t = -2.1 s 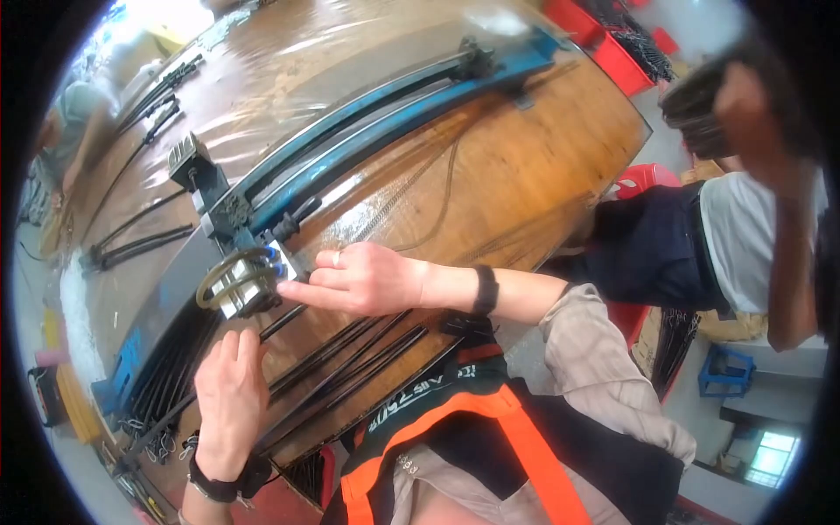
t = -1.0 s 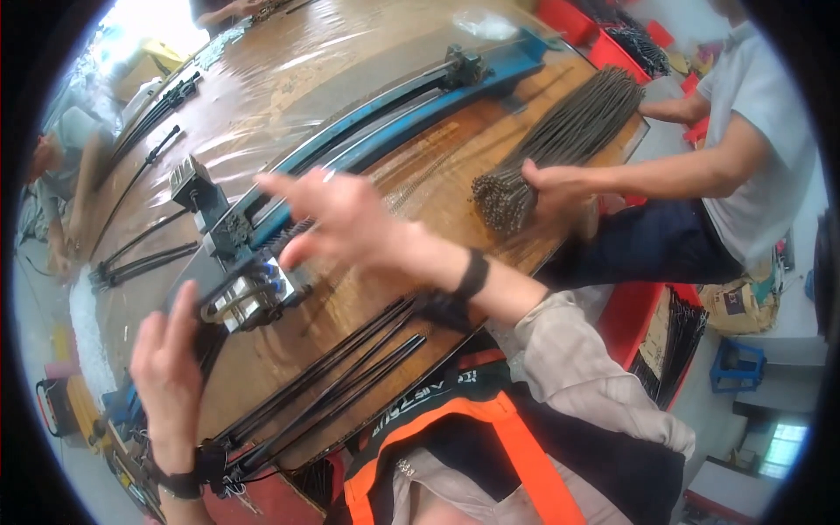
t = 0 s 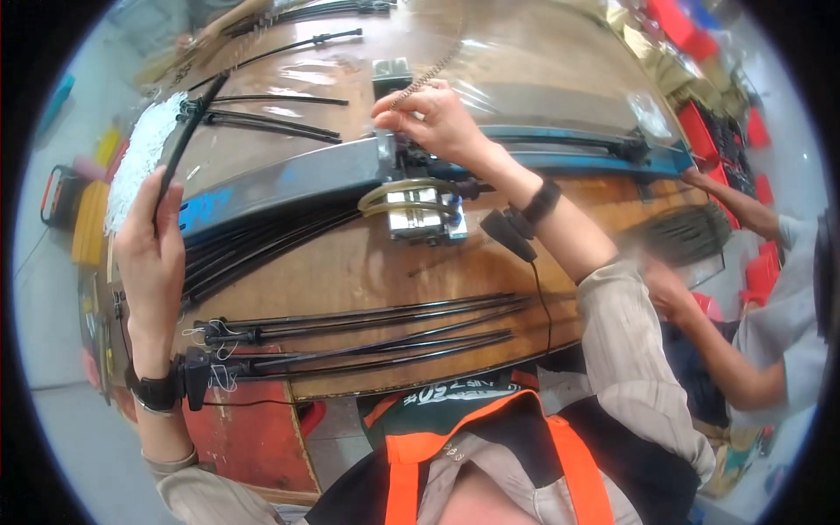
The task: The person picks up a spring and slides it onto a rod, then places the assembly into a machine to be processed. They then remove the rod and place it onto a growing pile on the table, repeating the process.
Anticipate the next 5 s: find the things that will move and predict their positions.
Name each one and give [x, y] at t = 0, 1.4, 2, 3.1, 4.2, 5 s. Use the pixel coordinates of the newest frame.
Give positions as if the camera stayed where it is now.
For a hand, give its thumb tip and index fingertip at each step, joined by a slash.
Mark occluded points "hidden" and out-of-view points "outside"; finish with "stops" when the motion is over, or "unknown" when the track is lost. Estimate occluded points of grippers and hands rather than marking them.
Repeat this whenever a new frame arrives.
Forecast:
black rod with spring: [171, 168] [242, 176] [262, 162] [281, 159] [261, 114] hidden
black rod with spring: hidden hidden hidden hidden [278, 295] [407, 192]
left hand: [171, 191]/[163, 171] [378, 142]/[363, 146] [369, 139]/[357, 143] [367, 140]/[356, 144] [363, 282]/[351, 282] [368, 210]/[410, 178]
right hand: [381, 117]/[377, 108] [600, 137]/[610, 139] [437, 212]/[446, 194] [490, 187]/[487, 179] [433, 251]/[427, 254] [504, 190]/[528, 160]

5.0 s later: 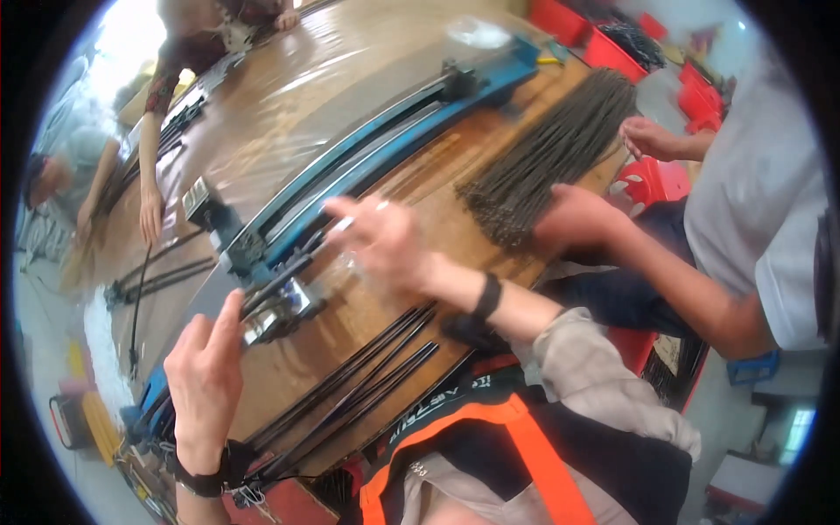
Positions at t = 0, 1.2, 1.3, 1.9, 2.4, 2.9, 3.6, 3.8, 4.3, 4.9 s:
black rod with spring: [247, 306] [153, 340] [107, 360] [132, 389] [162, 359] [172, 331] [174, 328] [169, 339] [179, 322] [141, 314]
left hand: [229, 339]/[235, 300] [160, 364]/[148, 334] [117, 376]/[103, 355] [142, 410]/[130, 398] [177, 344]/[173, 331] [220, 261]/[218, 269] [230, 263]/[225, 261] [224, 267]/[224, 270] [220, 265]/[215, 272] [174, 274]/[173, 267]
right hand: [344, 228]/[341, 189] [323, 212]/[313, 190] [331, 199]/[323, 184] [206, 258]/[206, 249] [400, 109]/[399, 106] [424, 96]/[432, 92] [422, 102]/[420, 94] [372, 166]/[360, 159] [361, 241]/[354, 234] [380, 309]/[380, 285]

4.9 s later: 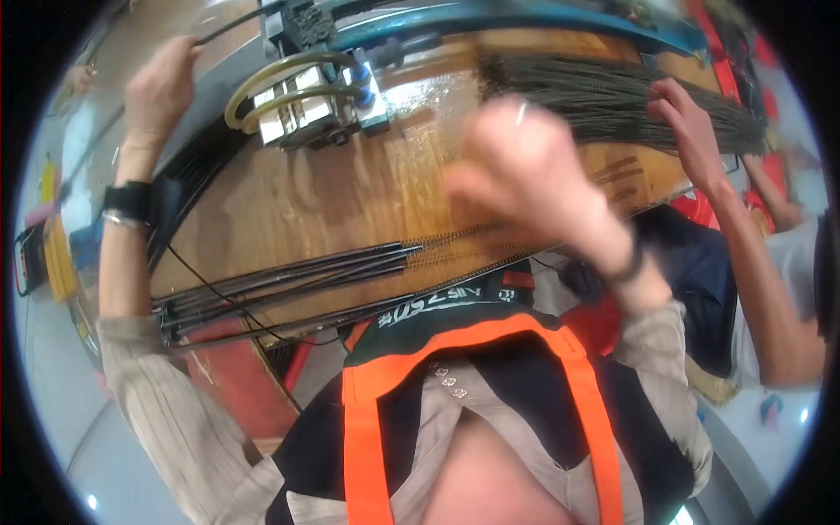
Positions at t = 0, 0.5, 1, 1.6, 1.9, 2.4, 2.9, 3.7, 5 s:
black rod with spring: [276, 329] [270, 339] [335, 306] hidden [70, 220] [96, 185] [158, 131] [151, 142] [132, 96]
left hand: [187, 55]/[189, 46] [363, 307]/[349, 306] [344, 288]/[348, 260] unknown
right hand: [458, 163]/[473, 135] [462, 219]/[464, 215] [463, 256]/[463, 233] [484, 16]/[472, 10] [265, 11]/[267, 7] outside outside outside [453, 210]/[452, 189]

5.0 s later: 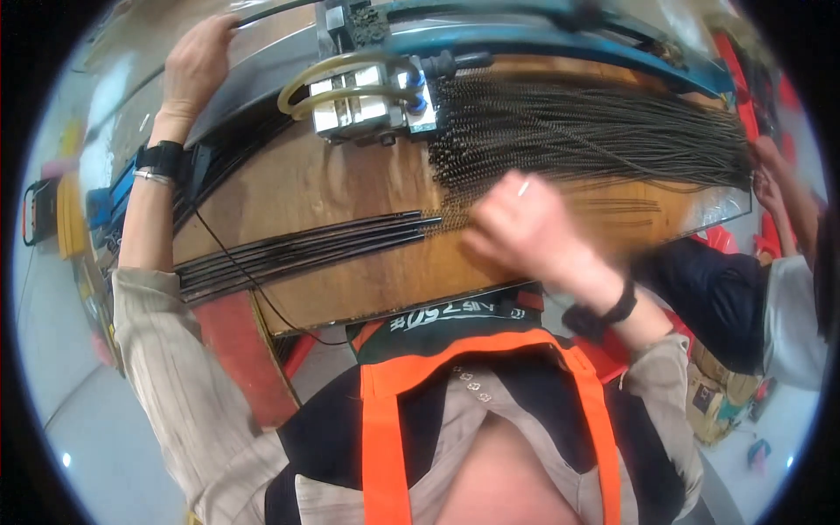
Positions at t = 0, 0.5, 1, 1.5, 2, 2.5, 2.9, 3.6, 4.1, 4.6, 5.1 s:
black rod with spring: [171, 63] outside outside outside outside outside outside outside outside outside hidden
black rod with spring: hidden [305, 261] [91, 148] [112, 164] [127, 162] [196, 103] [184, 103] [206, 96] [185, 80] [138, 69] hidden
black rod with spring: hidden hidden hidden hidden hidden hidden hidden hidden hidden [154, 216] [92, 168]
left hand: [236, 34]/[236, 25] [323, 257]/[325, 243] [87, 186]/[79, 157] [111, 199]/[104, 180] [129, 168]/[122, 158] [308, 38]/[288, 48] [294, 40]/[285, 48] [299, 37]/[286, 48] [226, 91]/[224, 83] [172, 203]/[166, 171] [92, 186]/[80, 164]
right hand: [478, 225]/[481, 205] [466, 228]/[451, 209] [568, 81]/[564, 68] outside outside [632, 28]/[634, 27] [578, 57]/[569, 35] [495, 97]/[483, 79] [471, 240]/[458, 222] [596, 144]/[595, 123] outside

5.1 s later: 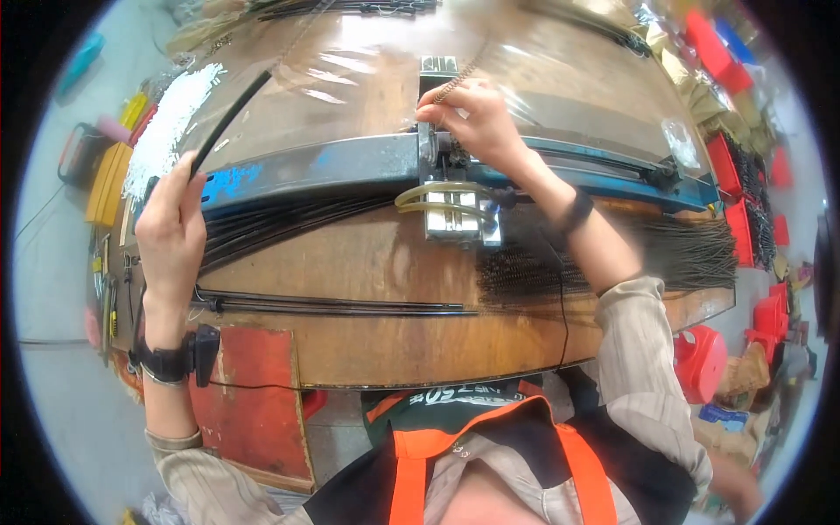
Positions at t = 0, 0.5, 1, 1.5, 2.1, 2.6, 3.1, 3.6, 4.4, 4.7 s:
black rod with spring: [199, 160] [219, 164] [267, 154] [279, 157] [293, 157] [249, 95] [271, 82] [294, 71] stops
black rod with spring: hidden hidden hidden hidden hidden hidden [331, 324] [257, 132] [164, 147] [188, 154]
left hand: [194, 176]/[192, 148] [218, 173]/[219, 147] [401, 137]/[389, 136] [395, 136]/[383, 140] [394, 138]/[380, 141] [323, 100]/[329, 91] [379, 323]/[390, 301] [238, 134]/[244, 107] [168, 163]/[165, 138] [190, 171]/[185, 147]
right hand: [420, 114]/[421, 105] [508, 116]/[506, 119] [630, 158]/[632, 156] [574, 197]/[573, 179] [521, 223]/[520, 205] [504, 327]/[504, 314] [512, 310]/[498, 292] [597, 216]/[593, 202] [427, 92]/[421, 94] [393, 113]/[394, 112]

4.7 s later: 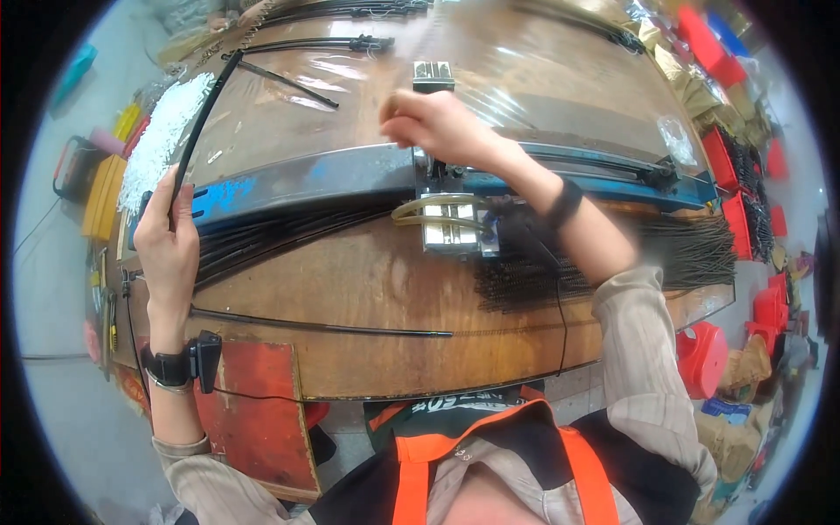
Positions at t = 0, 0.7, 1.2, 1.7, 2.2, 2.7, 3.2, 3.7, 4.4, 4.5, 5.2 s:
black rod with spring: [178, 177] [283, 159] [268, 166] [296, 156] [300, 153] [283, 111] stops
black rod with spring: [312, 327] [312, 327] [312, 327] [312, 327] [312, 327] [320, 321] [247, 281] [182, 169] [203, 179] [202, 179] [266, 165]
left hand: [183, 188]/[177, 163] [379, 152]/[372, 148] [389, 144]/[373, 151] [375, 145]/[361, 151] [379, 144]/[363, 151] [321, 183]/[313, 180] [298, 260]/[300, 247] [169, 192]/[163, 174] [205, 194]/[199, 178] [206, 195]/[200, 178] [380, 147]/[372, 145]
right hand: [386, 122]/[387, 121] [628, 159]/[628, 157] [625, 159]/[624, 153] [556, 216]/[557, 198] [521, 211]/[521, 198] [502, 331]/[492, 316] [594, 288]/[592, 273] [415, 125]/[418, 117] [391, 136]/[394, 134] [390, 140]/[395, 138] [632, 159]/[632, 157]

